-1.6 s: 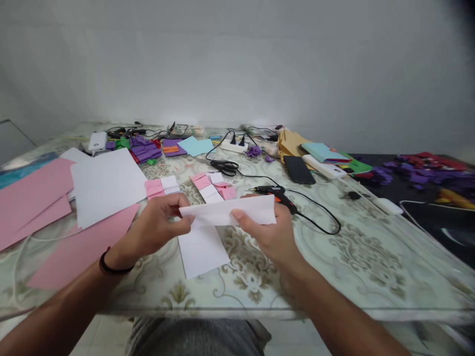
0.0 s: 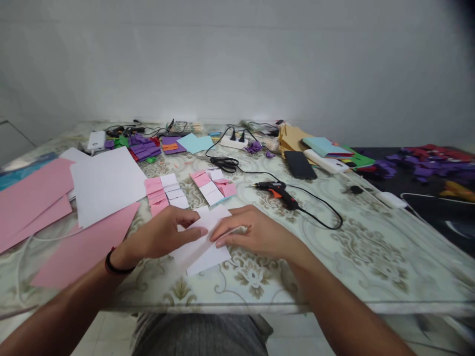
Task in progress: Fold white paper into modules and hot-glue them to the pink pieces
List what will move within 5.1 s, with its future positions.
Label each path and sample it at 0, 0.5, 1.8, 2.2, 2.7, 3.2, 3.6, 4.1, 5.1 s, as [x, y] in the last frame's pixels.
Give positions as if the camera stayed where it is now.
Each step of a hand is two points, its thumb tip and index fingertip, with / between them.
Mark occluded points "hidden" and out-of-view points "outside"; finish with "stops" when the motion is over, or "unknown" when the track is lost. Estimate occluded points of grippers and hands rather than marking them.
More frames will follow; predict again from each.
folded white paper strip: [202, 237] [203, 232] [203, 222] [205, 223] [205, 224] [205, 232] [205, 233] [203, 233] [206, 226]
right hand: [212, 244]/[209, 244] [213, 224]/[223, 216] [208, 222]/[219, 229] [207, 221]/[220, 227] [207, 224]/[218, 228] [218, 208]/[224, 205] [215, 209]/[225, 210] [214, 212]/[224, 211] [208, 221]/[220, 229]

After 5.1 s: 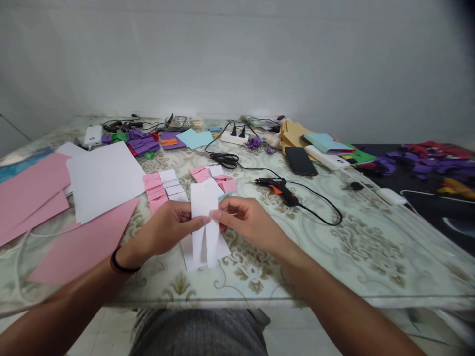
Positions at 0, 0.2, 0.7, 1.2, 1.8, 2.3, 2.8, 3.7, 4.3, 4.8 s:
folded white paper strip: [206, 222] [203, 217] [198, 210] [194, 205] [203, 215] [205, 214] [201, 214] [199, 214] [197, 218] [185, 208]
left hand: [209, 219]/[206, 231] [207, 213]/[204, 225] [204, 206]/[200, 216] [200, 202]/[199, 212] [206, 208]/[203, 224] [206, 205]/[204, 219] [207, 211]/[207, 216] [209, 214]/[208, 218] [206, 214]/[206, 219] [197, 208]/[194, 213]
right hand: [207, 217]/[220, 225] [202, 225]/[221, 233] [208, 216]/[218, 231] [203, 223]/[218, 233] [205, 222]/[209, 201] [212, 215]/[210, 193] [208, 212]/[214, 221] [213, 212]/[216, 218] [213, 224]/[222, 229] [217, 218]/[220, 220]

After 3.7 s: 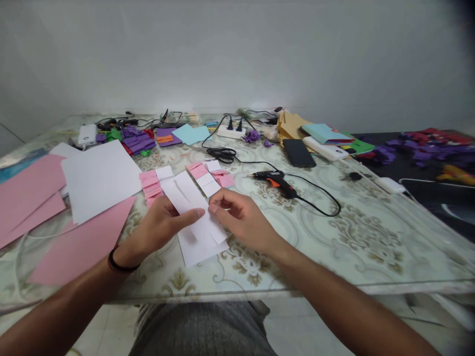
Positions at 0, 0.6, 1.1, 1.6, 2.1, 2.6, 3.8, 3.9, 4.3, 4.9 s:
folded white paper strip: [194, 211] [192, 214] [180, 204] [198, 211] [201, 211] [196, 209] [198, 214] [199, 216] [207, 231] [201, 222]
left hand: [205, 209]/[204, 214] [201, 210]/[201, 215] [192, 204]/[190, 210] [205, 221]/[204, 231] [206, 214]/[203, 228] [204, 213]/[202, 226] [206, 214]/[209, 223] [207, 217]/[208, 225] [203, 211]/[194, 220] [192, 204]/[187, 212]
right hand: [208, 207]/[212, 213] [209, 219]/[218, 224] [213, 213]/[216, 215] [205, 223]/[214, 225] [204, 222]/[217, 228] [226, 190]/[231, 193] [206, 206]/[214, 210] [206, 206]/[213, 210] [209, 218]/[212, 220] [221, 218]/[224, 218]

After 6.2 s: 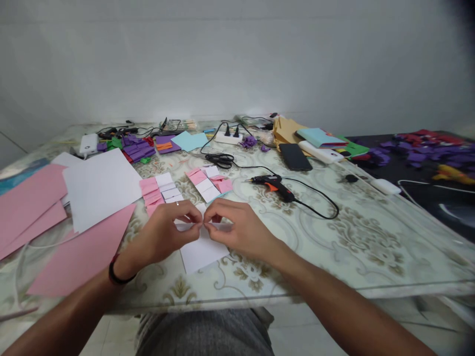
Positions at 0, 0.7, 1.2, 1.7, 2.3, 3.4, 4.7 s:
folded white paper strip: [203, 224] [208, 219] [202, 211] [202, 210] [200, 201] [206, 222] [201, 222]
left hand: [200, 225]/[204, 227] [186, 206]/[181, 207] [186, 196]/[188, 192] [194, 207]/[195, 206] [187, 195]/[169, 173] [203, 225]/[204, 231] [198, 218]/[201, 223]
right hand: [209, 226]/[206, 229] [222, 209]/[225, 210] [218, 204]/[219, 206] [216, 208]/[217, 211] [206, 220]/[203, 215] [210, 220]/[210, 222] [206, 219]/[205, 226]

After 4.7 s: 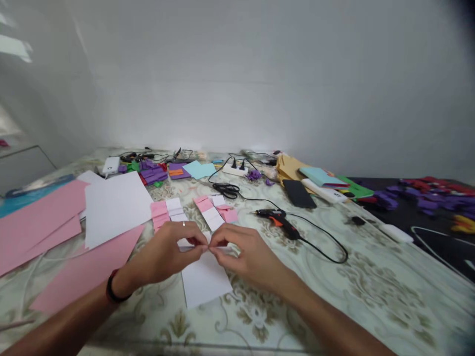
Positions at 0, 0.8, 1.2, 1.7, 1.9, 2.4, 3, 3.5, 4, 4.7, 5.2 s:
folded white paper strip: [209, 248] [235, 191] [222, 225] [228, 229] [227, 240] [221, 234] [206, 238] [210, 240] [209, 238] [211, 233] [211, 234]
left hand: [206, 244]/[209, 249] [189, 209]/[186, 212] [188, 222]/[190, 227] [188, 221]/[193, 220] [190, 224]/[194, 224] [189, 213]/[193, 210] [203, 239]/[206, 243] [200, 239]/[206, 241] [200, 236]/[204, 240] [184, 237]/[188, 240] [193, 235]/[193, 242]
right hand: [213, 246]/[212, 253] [245, 185]/[250, 190] [234, 217]/[236, 222] [239, 225]/[240, 230] [235, 235]/[235, 240] [231, 233]/[232, 238] [213, 234]/[210, 237] [219, 240]/[219, 242] [219, 236]/[218, 237] [232, 229]/[231, 232] [229, 231]/[229, 233]

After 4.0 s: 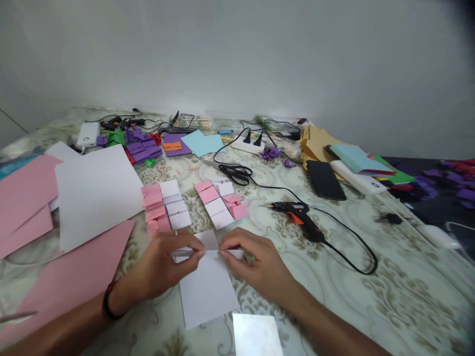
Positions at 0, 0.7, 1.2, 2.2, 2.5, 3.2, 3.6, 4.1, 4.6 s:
folded white paper strip: [212, 253] [214, 243] [214, 245] [208, 258] [209, 261] [211, 264] [213, 263] [208, 270] [206, 254]
left hand: [200, 249]/[205, 254] [179, 247]/[184, 253] [191, 248]/[191, 255] [208, 264]/[209, 263] [208, 255]/[208, 254] [209, 259]/[209, 251] [211, 261]/[209, 275] [211, 263]/[208, 275] [200, 244]/[198, 260]
right hand: [224, 250]/[223, 253] [241, 237]/[240, 241] [238, 242]/[238, 246] [215, 256]/[223, 217] [214, 259]/[219, 223] [217, 261]/[211, 252] [214, 263]/[217, 271] [216, 258]/[220, 266] [216, 260]/[222, 268]

